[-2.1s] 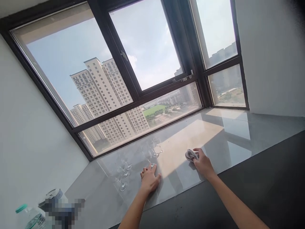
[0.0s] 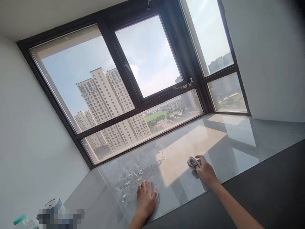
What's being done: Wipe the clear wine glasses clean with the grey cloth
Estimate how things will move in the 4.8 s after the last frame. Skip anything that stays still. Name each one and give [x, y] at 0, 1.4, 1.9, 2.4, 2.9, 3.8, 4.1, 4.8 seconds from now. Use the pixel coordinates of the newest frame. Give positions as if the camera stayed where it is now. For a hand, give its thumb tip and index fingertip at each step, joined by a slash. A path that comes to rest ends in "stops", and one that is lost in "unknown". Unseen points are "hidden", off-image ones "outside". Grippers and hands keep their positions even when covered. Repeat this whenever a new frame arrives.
grey cloth: [193, 163] [190, 167] [187, 165] [183, 173] [159, 171] [168, 166] [174, 166] [169, 155]
clear wine glass: [159, 155] [138, 195] [148, 183] [163, 180] [160, 180] [161, 174] stops
left hand: [154, 188]/[151, 181] [143, 201]/[145, 197] [148, 196]/[150, 197] [159, 179]/[160, 173] [160, 181]/[163, 179] [158, 179]/[160, 174] stops
right hand: [197, 165]/[195, 159] [191, 169]/[189, 158] [188, 161]/[189, 153] [193, 174]/[182, 159] [166, 171]/[156, 162] [168, 162]/[172, 156] [176, 163]/[172, 155] [171, 157]/[171, 151]

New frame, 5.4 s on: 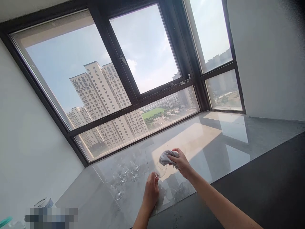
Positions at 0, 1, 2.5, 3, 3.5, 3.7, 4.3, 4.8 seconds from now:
grey cloth: [167, 158] [182, 162] [162, 170] [160, 156] [163, 166] [167, 165] [186, 159] [186, 160]
clear wine glass: [161, 170] [161, 151] stops
clear wine glass: [133, 170] [133, 170] [155, 168] [155, 169] [158, 169] [161, 173] [161, 161] [165, 157]
left hand: [156, 179]/[159, 180] [163, 156]/[162, 155] [150, 176]/[152, 172] [151, 177]/[152, 172] [154, 178]/[157, 173] [157, 180]/[160, 179] [167, 164]/[168, 163] [137, 183]/[134, 179]
right hand: [169, 155]/[173, 152] [185, 158]/[181, 152] [169, 176]/[164, 165] [168, 160]/[162, 150] [166, 171]/[163, 159] [170, 169]/[168, 159] [190, 163]/[188, 156] [191, 162]/[189, 155]

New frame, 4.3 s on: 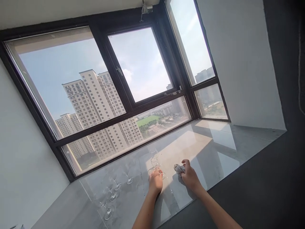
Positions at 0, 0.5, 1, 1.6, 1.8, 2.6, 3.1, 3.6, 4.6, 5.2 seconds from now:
grey cloth: [180, 169] [180, 170] [179, 169] [179, 169] [179, 168] [175, 172] [149, 175] [157, 179] [184, 170] [184, 170]
clear wine glass: [104, 207] [104, 207] [108, 200] [129, 194] [134, 189] [145, 184] [146, 182] [149, 179] [150, 182] [162, 177]
left hand: [161, 174]/[162, 173] [130, 198]/[126, 193] [112, 207]/[109, 203] [135, 199]/[135, 200] [138, 197]/[140, 197] [142, 188]/[147, 183] [143, 187]/[147, 183] [142, 187]/[146, 178] [152, 186]/[157, 186] [167, 180]/[167, 173]
right hand: [184, 173]/[182, 165] [184, 171]/[182, 164] [183, 171]/[182, 164] [183, 172]/[182, 164] [184, 171]/[182, 164] [177, 175]/[177, 167] [156, 181]/[150, 172] [158, 184]/[159, 174] [189, 174]/[187, 166] [189, 172]/[188, 165]

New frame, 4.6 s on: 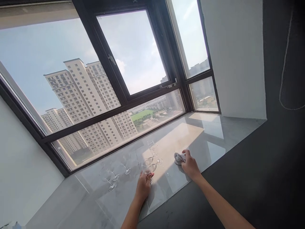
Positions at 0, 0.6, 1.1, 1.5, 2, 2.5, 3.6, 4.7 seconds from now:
grey cloth: [179, 158] [180, 158] [180, 158] [180, 159] [180, 159] [178, 162] [139, 183] [155, 171]
clear wine glass: [148, 171] [159, 166] [158, 162] [160, 160] stops
clear wine glass: [110, 180] [110, 180] [110, 180] [110, 180] [116, 184] [128, 178] hidden [147, 175]
left hand: [150, 174]/[154, 174] [163, 168]/[163, 162] [163, 165]/[162, 160] [118, 182]/[114, 179] [115, 183]/[115, 180] [130, 180]/[130, 178] unknown
right hand: [184, 161]/[182, 154] [184, 160]/[183, 154] [184, 160]/[183, 154] [183, 160]/[183, 154] [183, 159]/[183, 154] [181, 164]/[180, 157] [149, 183]/[136, 178] [162, 174]/[157, 166]

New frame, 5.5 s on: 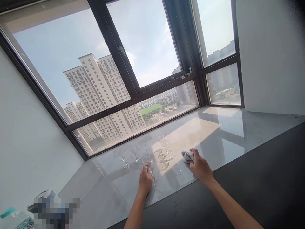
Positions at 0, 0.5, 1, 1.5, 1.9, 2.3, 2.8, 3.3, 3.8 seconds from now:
grey cloth: [188, 156] [187, 157] [187, 156] [188, 156] [188, 155] [188, 156] [188, 156] [186, 158] [164, 159]
clear wine glass: [147, 163] [150, 160] [155, 146] stops
clear wine glass: [135, 154] [135, 154] [135, 154] [135, 154] [136, 152] [156, 160] [159, 160] stops
left hand: [149, 169]/[151, 165] [154, 168]/[155, 168] [157, 151]/[157, 151] [138, 158]/[132, 157] [136, 157]/[135, 155] [156, 165]/[159, 161] [158, 165]/[161, 161] [156, 165]/[159, 160] [156, 164]/[159, 164]
right hand: [192, 159]/[190, 152] [193, 159]/[189, 152] [194, 159]/[189, 152] [193, 158]/[190, 152] [193, 159]/[190, 152] [194, 158]/[190, 152] [193, 158]/[190, 152] [189, 161]/[186, 155] [171, 163]/[165, 155]

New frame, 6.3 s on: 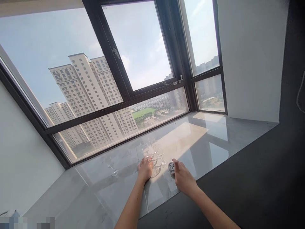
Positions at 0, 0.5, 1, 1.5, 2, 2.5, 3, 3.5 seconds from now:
grey cloth: [172, 169] [173, 168] [172, 169] [172, 170] [174, 172] [164, 172] [156, 161] [160, 167]
clear wine glass: [112, 168] [112, 168] [113, 167] [132, 169] [134, 169] [141, 171] [149, 174] [151, 174]
left hand: [151, 163]/[151, 159] [132, 165]/[132, 162] [117, 168]/[116, 166] [129, 173]/[131, 169] [130, 174]/[134, 169] [138, 174]/[140, 168] [144, 176]/[147, 171] [146, 177]/[149, 174]
right hand: [180, 174]/[171, 162] [180, 172]/[173, 162] [176, 173]/[171, 162] [176, 170]/[172, 160] [179, 176]/[173, 165] [169, 178]/[163, 167] [161, 166]/[156, 154] [160, 170]/[160, 160]

